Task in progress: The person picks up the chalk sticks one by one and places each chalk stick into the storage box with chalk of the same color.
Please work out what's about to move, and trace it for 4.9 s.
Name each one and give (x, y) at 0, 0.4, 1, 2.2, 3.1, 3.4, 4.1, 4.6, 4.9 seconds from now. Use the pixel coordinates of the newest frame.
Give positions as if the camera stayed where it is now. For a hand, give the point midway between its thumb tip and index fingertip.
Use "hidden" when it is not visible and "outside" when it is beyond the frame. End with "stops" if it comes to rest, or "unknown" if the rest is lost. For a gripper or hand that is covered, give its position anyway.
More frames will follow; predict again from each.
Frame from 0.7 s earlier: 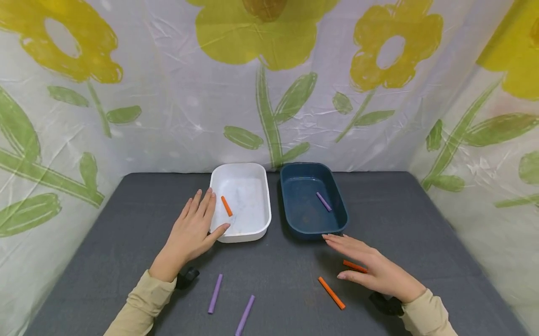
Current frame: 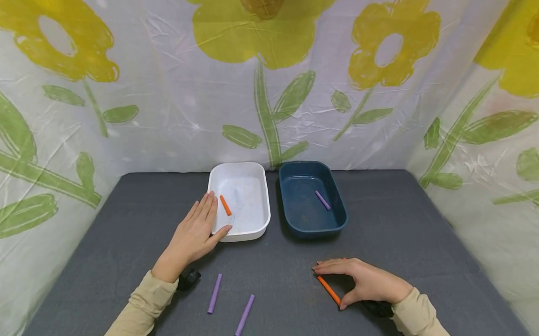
orange chalk stick: (330, 291) (333, 293) (327, 285) (311, 266) (289, 242) (280, 230) (260, 209) (252, 194) (246, 191)
right hand: (321, 288) (323, 294) (320, 284) (302, 266) (281, 241) (272, 230) (252, 209) (245, 193) (238, 190)

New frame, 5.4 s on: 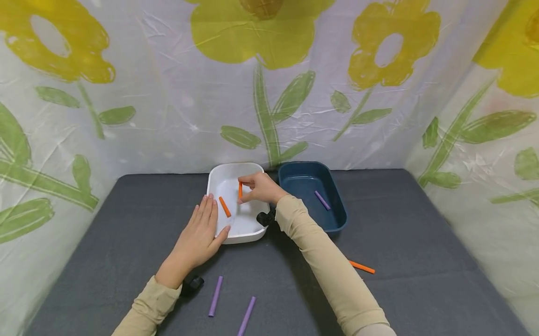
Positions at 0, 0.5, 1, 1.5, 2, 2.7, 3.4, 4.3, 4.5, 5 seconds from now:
orange chalk stick: (241, 191) (239, 200) (241, 204) stops
right hand: (233, 190) (231, 200) (235, 210) (236, 211) (229, 200) (226, 185) (226, 176) (253, 171) (265, 172) (305, 190)

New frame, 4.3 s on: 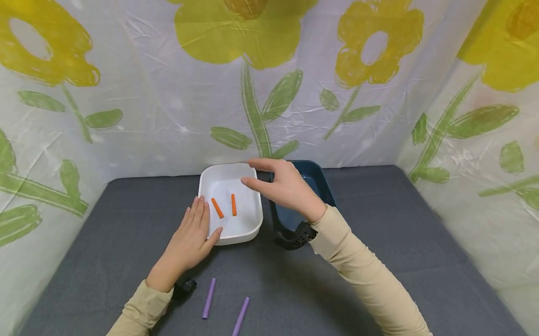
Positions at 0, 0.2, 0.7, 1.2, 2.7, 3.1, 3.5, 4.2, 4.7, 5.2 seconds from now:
orange chalk stick: (352, 263) (352, 263) (352, 263) (352, 263) (352, 263) (344, 260) stops
right hand: (242, 172) (254, 172) (294, 189) (341, 211) (350, 260) (340, 258) (335, 259) stops

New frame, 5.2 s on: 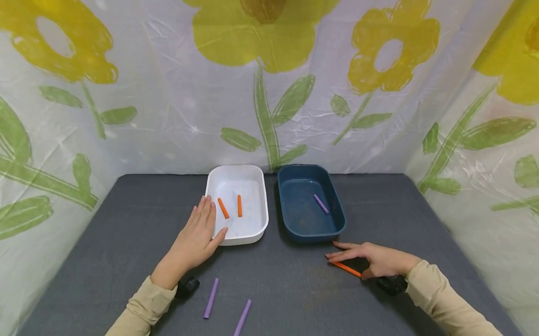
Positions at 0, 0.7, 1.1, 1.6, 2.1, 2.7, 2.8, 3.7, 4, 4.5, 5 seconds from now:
orange chalk stick: (346, 269) (343, 269) (339, 265) (332, 264) (321, 265) (309, 265) (305, 262) (284, 230) (277, 219) (267, 203) (256, 196)
right hand: (340, 269) (336, 271) (332, 264) (325, 260) (315, 262) (303, 263) (300, 262) (277, 231) (271, 218) (261, 204) (250, 197)

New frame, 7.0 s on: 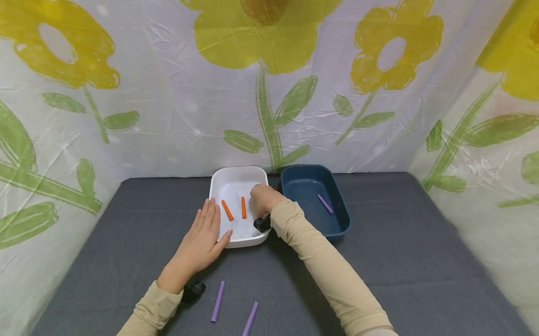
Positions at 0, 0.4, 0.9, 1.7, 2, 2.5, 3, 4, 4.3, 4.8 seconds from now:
right hand: (251, 208) (242, 200) (242, 193) (264, 180) (284, 181) (322, 193) (347, 211) (337, 222) stops

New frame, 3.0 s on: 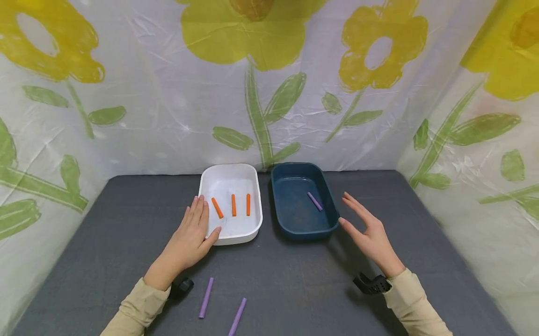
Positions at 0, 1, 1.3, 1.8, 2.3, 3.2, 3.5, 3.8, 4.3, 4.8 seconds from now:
purple chalk stick: (237, 317) (237, 317) (237, 317) (237, 317) (237, 317) (245, 312) (254, 306) (263, 297) (282, 282) (293, 252)
right hand: (335, 208) (325, 219) stops

